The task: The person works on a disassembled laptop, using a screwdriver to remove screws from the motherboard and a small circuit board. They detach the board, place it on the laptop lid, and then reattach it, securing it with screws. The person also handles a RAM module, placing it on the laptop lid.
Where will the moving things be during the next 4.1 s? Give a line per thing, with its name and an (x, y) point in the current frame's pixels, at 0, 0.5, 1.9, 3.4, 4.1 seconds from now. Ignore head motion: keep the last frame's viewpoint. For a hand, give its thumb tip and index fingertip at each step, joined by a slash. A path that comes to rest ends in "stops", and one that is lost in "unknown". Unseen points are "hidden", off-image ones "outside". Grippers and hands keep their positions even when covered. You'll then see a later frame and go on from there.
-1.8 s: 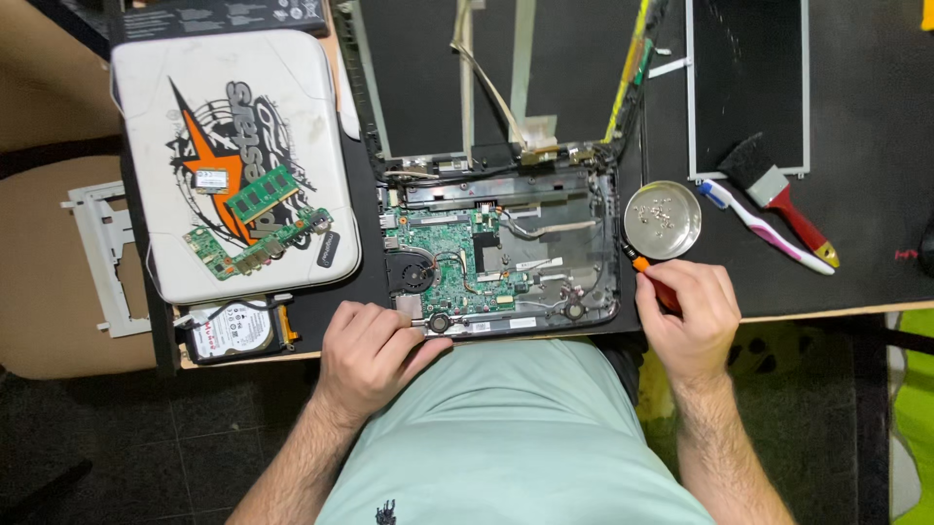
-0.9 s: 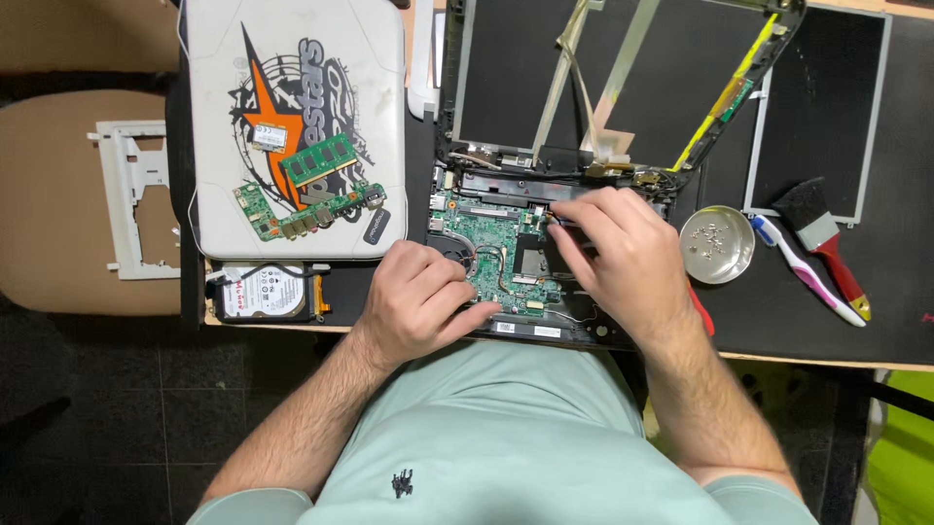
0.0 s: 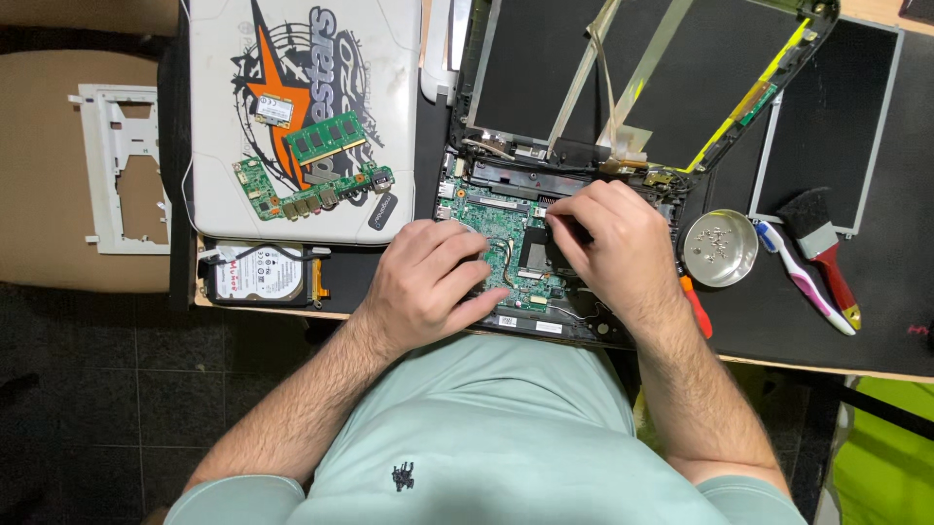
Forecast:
left hand: (510, 288)/(485, 272) (521, 289)/(513, 221) (496, 269)/(504, 234) (517, 281)/(495, 279) (517, 280)/(497, 279)
right hand: (556, 211)/(555, 215) (560, 208)/(556, 214) (572, 258)/(572, 257) (550, 300)/(550, 301) (553, 296)/(549, 299)

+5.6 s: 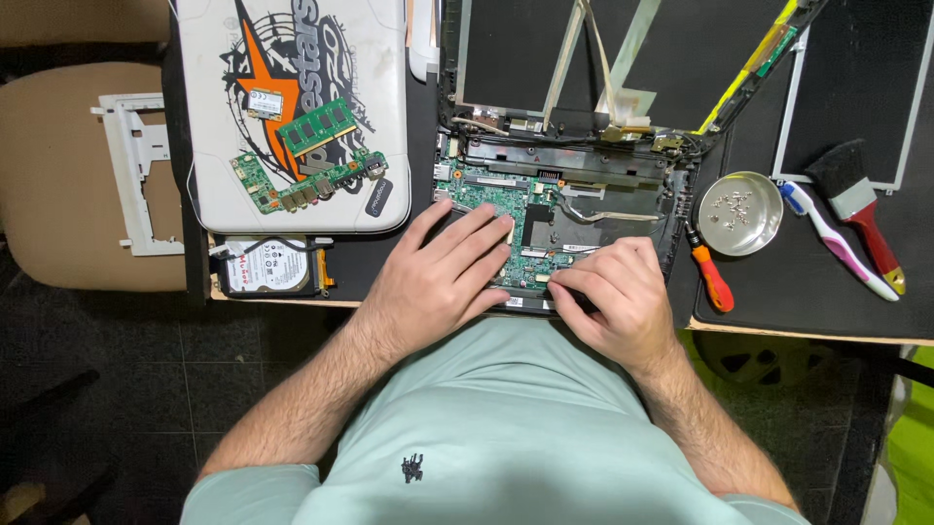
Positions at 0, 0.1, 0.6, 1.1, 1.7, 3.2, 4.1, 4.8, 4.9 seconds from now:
left hand: (519, 297)/(508, 248) (517, 294)/(507, 248) (534, 293)/(524, 249) (518, 284)/(515, 271) (524, 273)/(519, 270) (534, 305)/(520, 218) (569, 273)/(558, 251) (585, 264)/(572, 242) (588, 262)/(575, 241)
right hand: (554, 276)/(553, 279) (555, 276)/(553, 279) (566, 257)/(564, 246) (564, 257)/(564, 250) (573, 264)/(574, 267) (691, 297)/(694, 298) (717, 272)/(725, 280) (705, 292)/(724, 278) (706, 290)/(723, 277)

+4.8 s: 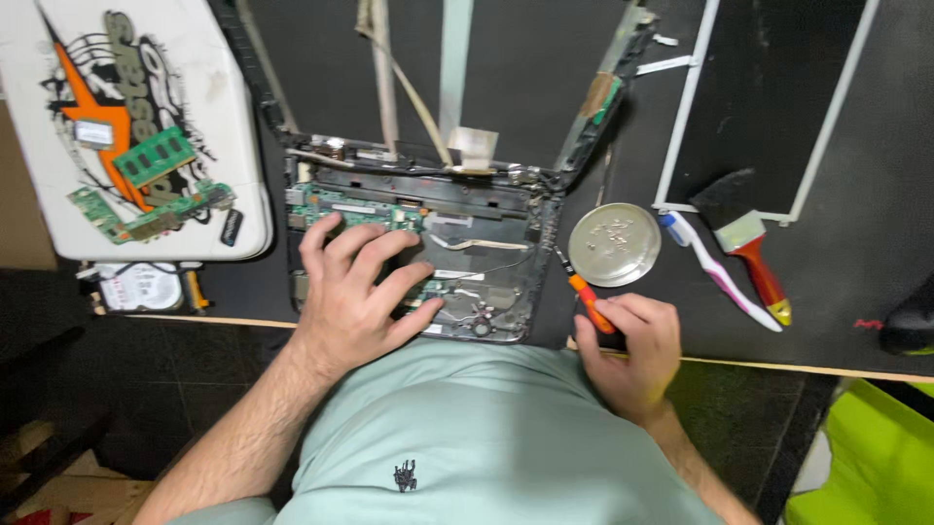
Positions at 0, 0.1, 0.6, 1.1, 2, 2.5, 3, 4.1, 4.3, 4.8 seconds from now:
L-shaped green circuit board: (158, 222) (158, 222) (158, 222) (158, 222) (158, 222) (196, 210) (349, 295) (515, 385) (572, 382) (490, 359)
left hand: (442, 296)/(429, 274) (445, 294)/(432, 272) (449, 294)/(436, 278) (446, 294)/(433, 279) (309, 348)/(302, 336) (187, 237)/(131, 215) (298, 319)/(279, 292) (434, 390)/(431, 360) (385, 334)/(383, 327) (444, 374)/(443, 356)
right hand: (582, 314)/(596, 305) (582, 313)/(594, 303) (583, 311)/(598, 294) (582, 315)/(599, 299) (544, 284)/(557, 282) (464, 339)/(485, 348) (444, 353)/(450, 338) (467, 373)/(475, 370) (527, 380)/(531, 368) (459, 376)/(469, 362)

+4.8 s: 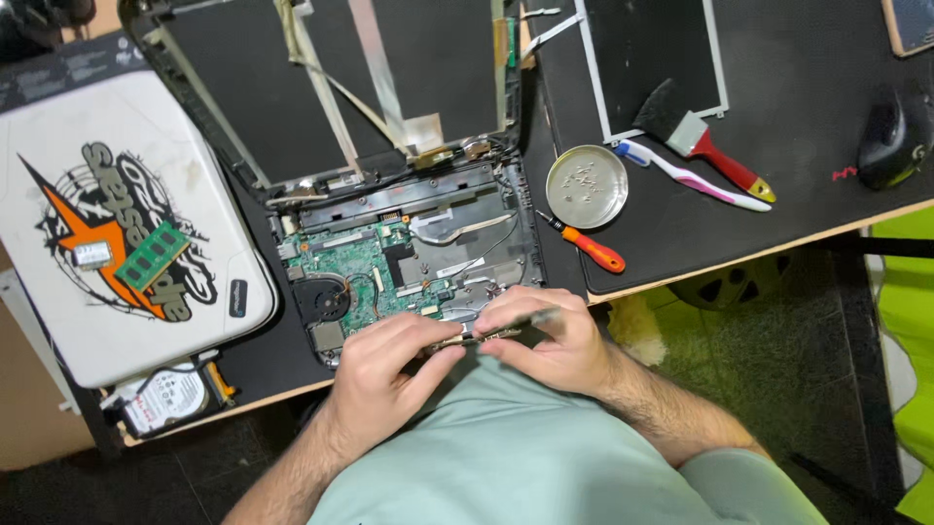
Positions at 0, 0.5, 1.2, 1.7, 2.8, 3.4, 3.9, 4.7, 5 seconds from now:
L-shaped green circuit board: (504, 327) (528, 314) (523, 287) (519, 309) (531, 330) (506, 380) (509, 366) (482, 369) (481, 371)
short black cable with white connectors: (158, 370) (158, 370) (158, 370) (203, 361) (393, 333) (424, 335) (393, 324) (421, 325) (424, 325)
left hand: (463, 351)/(456, 334) (451, 351)/(454, 332) (221, 359)/(204, 365) (194, 369)/(186, 377) (404, 341)/(406, 295) (444, 335)/(451, 331) (406, 317)/(413, 306) (436, 328)/(440, 326) (439, 326)/(441, 323)
right hand: (479, 348)/(482, 328) (493, 337)/(486, 315) (484, 308)/(486, 296) (476, 331)/(474, 320) (479, 345)/(474, 339) (470, 378)/(461, 372) (483, 351)/(477, 340) (484, 367)/(472, 347) (483, 365)/(471, 351)

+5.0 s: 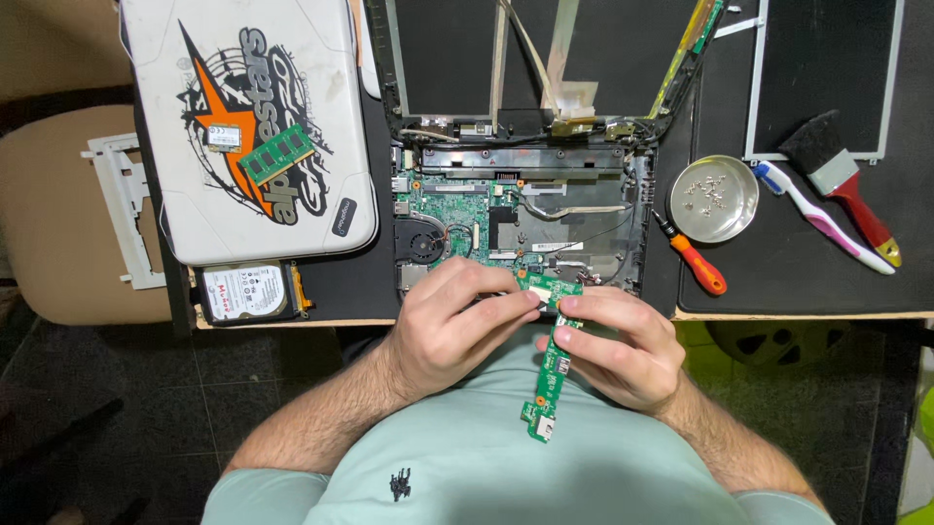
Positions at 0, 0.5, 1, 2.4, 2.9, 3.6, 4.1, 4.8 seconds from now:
L-shaped green circuit board: (553, 357) (551, 361) (544, 359) (578, 385) (636, 351) (660, 244) (671, 233) (657, 227)
short black cable with white connectors: (514, 296) (526, 296) hidden hidden (595, 288) (585, 297) (572, 281) (569, 254)
left hand: (533, 301)/(538, 298) (534, 299)/(541, 284) (544, 295)/(538, 295) (568, 321)/(551, 315) (523, 291)/(522, 243) (491, 278)/(495, 264) (513, 282)/(521, 271) (538, 257)/(549, 241)
right hand: (559, 352)/(552, 335) (556, 344)/(547, 335) (554, 339)/(548, 340) (572, 361)/(569, 362) (608, 329)/(630, 315) (632, 262)/(683, 244) (659, 248)/(695, 229) (646, 242)/(685, 224)

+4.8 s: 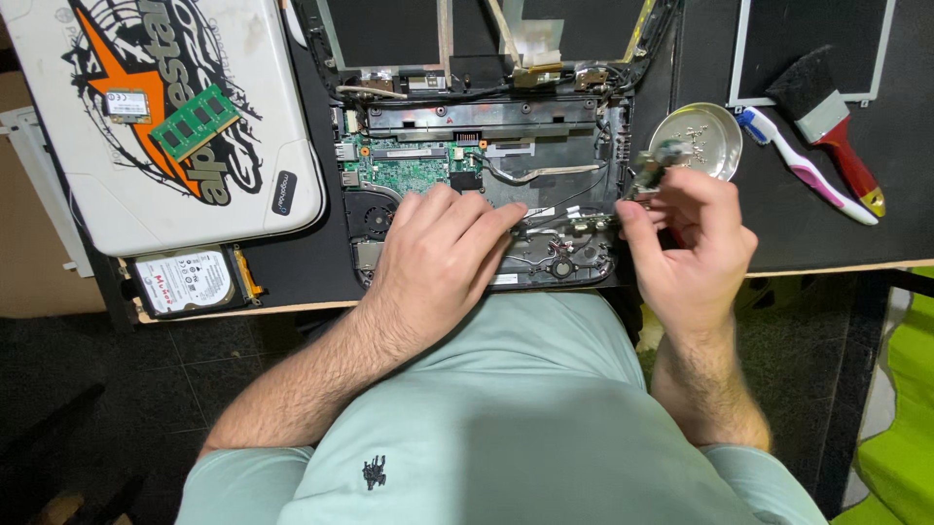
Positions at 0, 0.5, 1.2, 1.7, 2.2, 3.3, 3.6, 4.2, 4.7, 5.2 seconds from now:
orange-handled screwdriver: (671, 214) (671, 214) (671, 214) (671, 214) (671, 214) (671, 214) (671, 214) (670, 216) (689, 267) (636, 264)
L-shaped green circuit board: (636, 187) (609, 172) (605, 174) (610, 187) stops
left hand: (506, 228)/(518, 210) (489, 224)/(506, 209) (491, 241)/(510, 218) (548, 231)/(557, 216) (567, 238)/(573, 222) (588, 246)/(602, 207) (586, 252)/(600, 206) (542, 242)/(556, 221) (566, 256)/(546, 236) (551, 241)/(553, 231)
right hand: (625, 203)/(666, 182) (601, 191)/(633, 154) (611, 195)/(607, 184) (617, 240)/(610, 239) (624, 237)/(617, 244) (620, 237)/(621, 239) (622, 236)/(622, 239) (671, 224)/(687, 214) (679, 266)/(698, 260) (629, 263)/(646, 260)

